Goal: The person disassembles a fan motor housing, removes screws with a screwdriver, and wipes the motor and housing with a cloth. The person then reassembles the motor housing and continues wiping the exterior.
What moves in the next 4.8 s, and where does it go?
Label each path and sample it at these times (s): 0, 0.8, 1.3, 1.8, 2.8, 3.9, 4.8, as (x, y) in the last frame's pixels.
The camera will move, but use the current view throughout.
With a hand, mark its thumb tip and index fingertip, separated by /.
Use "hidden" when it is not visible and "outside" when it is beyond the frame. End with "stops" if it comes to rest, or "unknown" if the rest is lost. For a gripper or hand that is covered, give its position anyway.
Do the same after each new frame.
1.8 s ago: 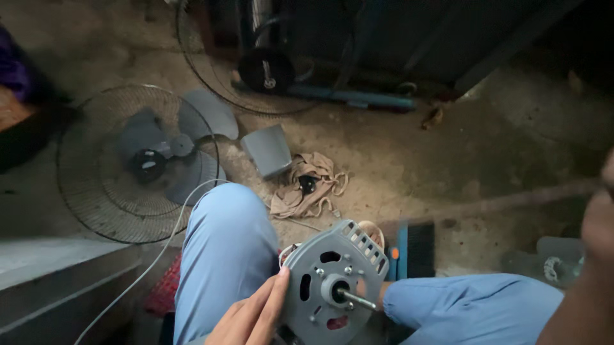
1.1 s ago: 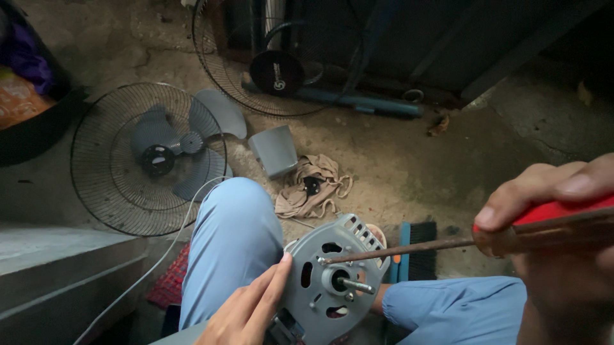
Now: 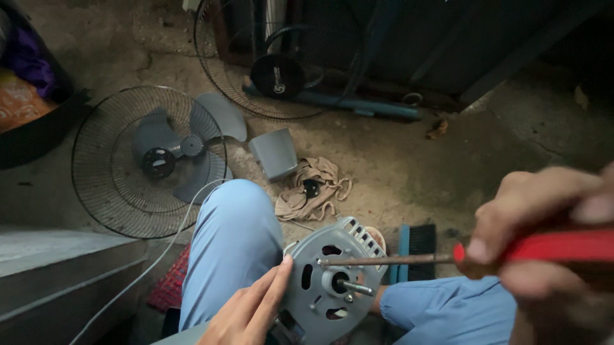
gray fan motor housing on its stand: (331, 282) (334, 283) (329, 282) (326, 280) (320, 277) (318, 273) (319, 279)
red-handled screwdriver: (470, 257) (447, 241) (445, 256) (445, 266) (464, 290) (475, 290) (450, 317)
left hand: (268, 308)/(284, 263) (268, 305)/(286, 264) (268, 303)/(299, 265) (268, 304)/(298, 266) (250, 296)/(277, 252) (292, 334)/(277, 241) outside/(283, 243)
right hand: (512, 267)/(525, 198) (512, 243)/(544, 171) (473, 264)/(509, 175) (565, 274)/(517, 201) (532, 289)/(545, 190) (488, 304)/(500, 201) (492, 296)/(534, 202)

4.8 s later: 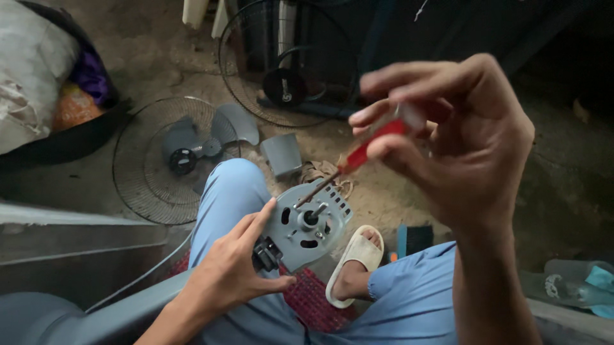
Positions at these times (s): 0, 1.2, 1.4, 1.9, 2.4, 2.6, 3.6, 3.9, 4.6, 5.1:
red-handled screwdriver: (351, 164) (350, 158) (344, 165) (347, 166) (356, 163) (349, 160) (349, 159) (350, 166) (359, 172) (364, 168)
small silver screw: (296, 206) (279, 204) (277, 206) (279, 205) (281, 209) (279, 209) (277, 209) (281, 212) (290, 217) (291, 208)
left hand: (292, 283)/(274, 193) (290, 293)/(271, 197) (289, 295)/(272, 199) (288, 293)/(272, 199) (289, 295)/(272, 199) (288, 295)/(271, 199) (286, 297)/(269, 202) (287, 298)/(269, 202) (287, 300)/(274, 207) (288, 293)/(272, 197)
right hand: (370, 139)/(396, 79) (388, 136)/(381, 85) (390, 129)/(386, 77) (392, 130)/(375, 103) (373, 121)/(379, 90) (364, 137)/(362, 112) (398, 125)/(374, 92) (388, 143)/(378, 110) (391, 162)/(382, 127) (397, 161)/(388, 113)

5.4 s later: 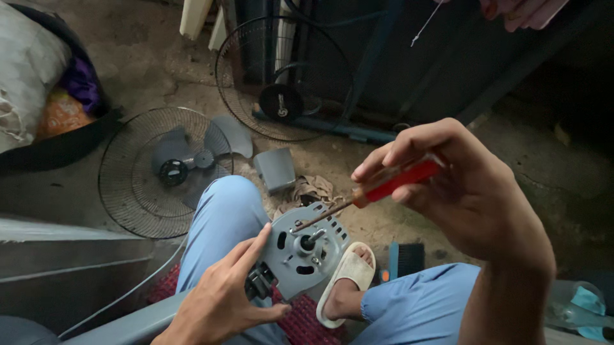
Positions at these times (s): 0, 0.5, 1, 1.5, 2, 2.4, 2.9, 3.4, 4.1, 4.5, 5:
gray fan motor housing on its stand: (302, 247) (305, 249) (305, 244) (304, 235) (303, 230) (296, 231) (297, 232) (296, 233) (292, 236) (295, 236) (311, 226)
red-handled screwdriver: (365, 196) (362, 193) (508, 147) (374, 210) (374, 212) (374, 218) (372, 220) (371, 224) (366, 228) (367, 227) (387, 212)
small silver screw: (293, 231) (296, 232) (296, 228) (295, 220) (295, 215) (286, 215) (287, 216) (286, 217) (284, 220) (285, 219) (301, 209)
left hand: (285, 314)/(269, 218) (285, 313)/(269, 221) (286, 307)/(272, 215) (286, 296)/(269, 211) (232, 302)/(226, 237) (228, 303)/(225, 246) (228, 305)/(225, 246) (226, 306)/(224, 247) (224, 307)/(224, 249) (227, 308)/(226, 250) (240, 294)/(238, 240)
right hand: (393, 189)/(392, 158) (387, 181)/(387, 150) (562, 111)/(522, 123) (328, 204)/(329, 206) (326, 198)/(328, 203) (322, 199)/(322, 205) (325, 194)/(322, 205) (325, 193)/(319, 203) (323, 194)/(324, 207) (324, 193)/(324, 207) (339, 189)/(337, 193)

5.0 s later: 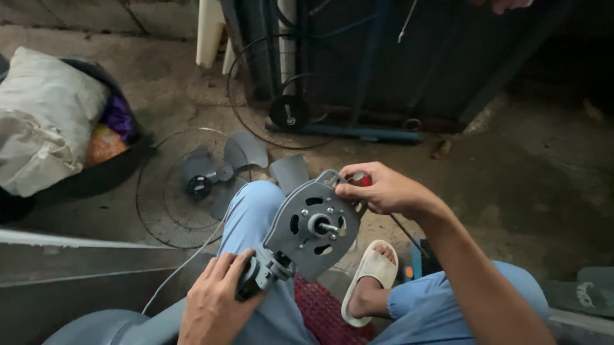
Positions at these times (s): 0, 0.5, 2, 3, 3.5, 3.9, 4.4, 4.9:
gray fan motor housing on its stand: (315, 227) (312, 228) (322, 184) hidden hidden hidden (306, 205) (295, 190)
red-handled screwdriver: (384, 207) (379, 213) (386, 146) (357, 200) (362, 198) (352, 194) (340, 117) (361, 153)
small silver screw: (304, 213) (301, 213) (310, 169) hidden hidden hidden (296, 191) (284, 177)
left hand: (257, 296)/(251, 246) (265, 289)/(257, 221) (283, 245)/(275, 203) unknown
right hand: (335, 190)/(336, 195) (330, 190)/(338, 202) (371, 148)/(371, 150) (337, 197)/(336, 195) (338, 199)/(335, 198) (330, 191)/(331, 189) (327, 122)/(328, 121) (342, 152)/(342, 157)

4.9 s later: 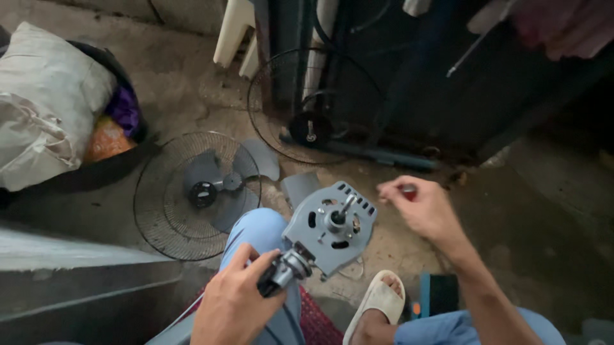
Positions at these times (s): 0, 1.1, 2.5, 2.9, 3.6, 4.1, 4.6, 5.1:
gray fan motor housing on its stand: (331, 227) (325, 235) (328, 242) stops
red-handled screwdriver: (406, 194) (391, 207) (360, 269) (351, 273) (363, 265) (365, 265) (365, 268) (364, 270)
small silver screw: (320, 210) (313, 221) (323, 228) stops
left hand: (281, 292)/(281, 248) (328, 288)/(282, 213) (328, 313)/(290, 227) (327, 311)/(293, 229) (326, 312)/(291, 234) (327, 313)/(291, 232) (329, 309)/(290, 236) (329, 314)/(290, 236)
right hand: (385, 189)/(382, 193) (374, 203)/(372, 205) (340, 261)/(339, 243) (331, 261)/(330, 246) (336, 262)/(337, 246) (335, 264)/(334, 248) stops

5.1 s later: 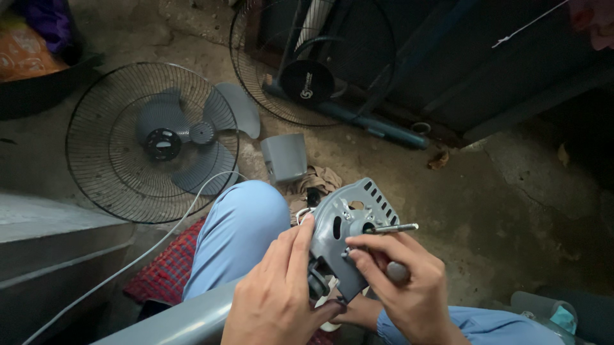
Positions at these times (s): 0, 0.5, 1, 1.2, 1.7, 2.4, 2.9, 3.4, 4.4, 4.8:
red-handled screwdriver: (393, 270) (391, 273) (390, 274) (390, 276) (392, 275) (393, 279) (394, 281) (395, 277) (393, 274) (535, 281)
left hand: (339, 313)/(305, 215) (336, 313)/(307, 216) (337, 312)/(309, 213) (336, 312)/(309, 212) (338, 310)/(307, 215) (341, 303)/(309, 214) (338, 304)/(309, 212) (338, 305)/(309, 213) (332, 306)/(310, 215) (327, 308)/(311, 209)
right hand: (356, 254)/(355, 239) (356, 252)/(358, 239) (358, 251)/(359, 239) (358, 253)/(359, 239) (359, 254)/(359, 237) (357, 257)/(361, 239) (356, 259)/(359, 235) (354, 262)/(358, 236) (355, 263)/(357, 236) outside

